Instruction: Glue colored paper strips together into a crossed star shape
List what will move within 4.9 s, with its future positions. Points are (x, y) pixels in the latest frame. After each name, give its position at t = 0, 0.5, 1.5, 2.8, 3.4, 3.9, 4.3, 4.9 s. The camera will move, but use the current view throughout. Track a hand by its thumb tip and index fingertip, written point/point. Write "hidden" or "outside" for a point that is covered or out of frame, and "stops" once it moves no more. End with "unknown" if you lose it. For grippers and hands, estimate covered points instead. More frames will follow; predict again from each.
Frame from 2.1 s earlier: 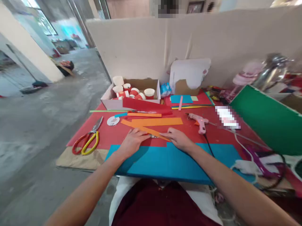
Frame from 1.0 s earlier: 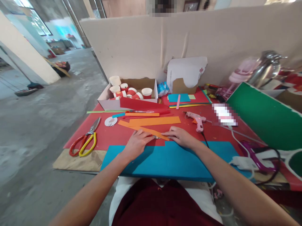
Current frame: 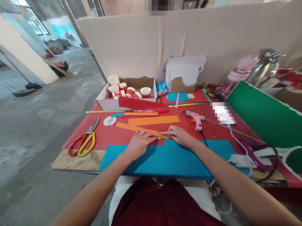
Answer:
long folded orange paper strip: (143, 131) (142, 131) (143, 129) (157, 132) (162, 136) (157, 137) stops
red-handled scissors: (156, 138) (157, 139) (94, 135) stops
left hand: (149, 141)/(157, 138) (150, 141)/(158, 137) (135, 132)/(138, 128) (147, 133)/(148, 132) (150, 140)/(149, 143) stops
right hand: (167, 135)/(159, 133) (167, 135)/(159, 133) (163, 134)/(161, 133) (170, 132)/(167, 130) (161, 138)/(157, 136) (158, 141)/(155, 137) (159, 138)/(158, 139) (160, 138)/(162, 140)

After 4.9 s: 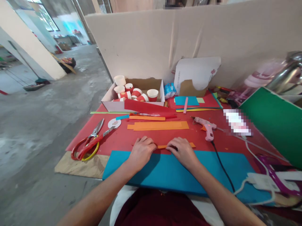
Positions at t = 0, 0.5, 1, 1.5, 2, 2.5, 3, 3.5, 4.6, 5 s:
left hand: (155, 147)/(156, 149) (151, 152)/(152, 150) (150, 145)/(149, 148) (150, 145)/(148, 147) (149, 145)/(146, 148) (150, 144)/(148, 147) (149, 144)/(151, 143) (158, 154)/(160, 151) (162, 155)/(168, 147) (164, 157)/(165, 155)
right hand: (166, 146)/(168, 148) (166, 148)/(167, 149) (166, 145)/(169, 149) (166, 146)/(170, 148) (165, 146)/(170, 148) (165, 145)/(169, 148) (162, 145)/(168, 146) (172, 144)/(174, 147) (183, 145)/(186, 148) (186, 145)/(189, 149)

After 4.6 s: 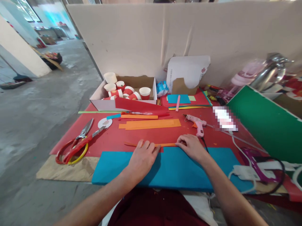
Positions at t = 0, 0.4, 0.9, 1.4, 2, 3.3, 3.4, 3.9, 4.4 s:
left hand: (154, 153)/(160, 145) (157, 155)/(158, 153) (159, 154)/(165, 146) (159, 154)/(164, 146) (160, 157)/(164, 146) (137, 149)/(139, 147) (137, 149)/(140, 145) (133, 151)/(136, 148) (132, 144)/(131, 148)
right hand: (175, 142)/(178, 145) (179, 142)/(181, 146) (181, 142)/(184, 145) (182, 140)/(186, 145) (161, 167)/(163, 147) (150, 151)/(147, 141) (148, 150)/(146, 148) (145, 147)/(147, 148) (147, 143)/(150, 145)

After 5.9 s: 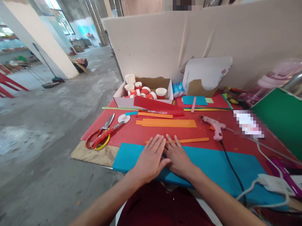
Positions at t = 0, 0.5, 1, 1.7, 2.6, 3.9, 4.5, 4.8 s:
left hand: (168, 159)/(166, 140) (157, 162)/(149, 143) (187, 163)/(174, 140) (155, 159)/(151, 143) (154, 156)/(150, 143) (153, 156)/(150, 142) (155, 142)/(156, 138) (162, 138)/(161, 140)
right hand: (159, 158)/(155, 143) (172, 153)/(169, 140) (179, 151)/(174, 140) (154, 163)/(153, 145) (191, 147)/(198, 136) (198, 148)/(198, 135) (195, 143)/(191, 137) (208, 136)/(202, 131)

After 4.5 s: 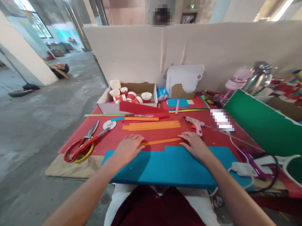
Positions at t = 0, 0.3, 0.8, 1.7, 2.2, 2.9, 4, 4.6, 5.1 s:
long folded orange paper strip: (160, 141) (164, 137) (158, 126) (150, 140) (151, 138) (163, 118) (148, 112) (141, 152) (153, 150)
left hand: (142, 144)/(143, 140) (149, 140)/(148, 142) (158, 130)/(154, 129) (158, 134)/(156, 143) (157, 134)/(155, 143) (157, 129)/(156, 136) (125, 106)/(124, 108) (131, 109)/(129, 112) (153, 124)/(154, 128)
right hand: (180, 141)/(177, 136) (188, 133)/(184, 129) (157, 118)/(154, 121) (162, 117)/(158, 121) (180, 109)/(173, 113) (158, 120)/(155, 125) (170, 114)/(172, 119) (165, 114)/(156, 125) (148, 131)/(149, 137)

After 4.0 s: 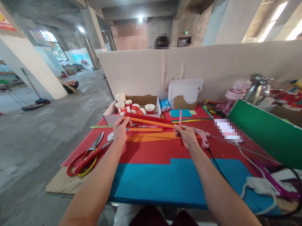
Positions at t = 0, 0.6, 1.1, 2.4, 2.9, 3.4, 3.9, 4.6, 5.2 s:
long folded orange paper strip: (152, 122) (145, 165) (158, 163) (139, 129) (140, 126) (139, 127) (135, 124) (142, 148) (147, 133)
folded red paper strip: hidden hidden hidden (159, 129) (160, 131) (173, 132) (180, 133) (184, 131) (182, 133)
narrow red paper strip: hidden hidden hidden (154, 127) (157, 121) (168, 132) (168, 132) (167, 131) (155, 128)
left hand: (130, 117)/(129, 120) (136, 120)/(134, 123) (158, 135)/(158, 139) (146, 129)/(145, 129) (153, 122)/(153, 125) (151, 126)/(148, 127) (142, 121)/(143, 123) (157, 148)/(158, 144) (158, 131)/(157, 129)
right hand: (174, 125)/(175, 129) (168, 124)/(161, 136) (152, 142)/(153, 149) (167, 129)/(166, 134) (168, 127)/(166, 130) (177, 123)/(178, 126) (180, 122)/(183, 126) (186, 120)/(188, 125) (184, 121)/(185, 125)

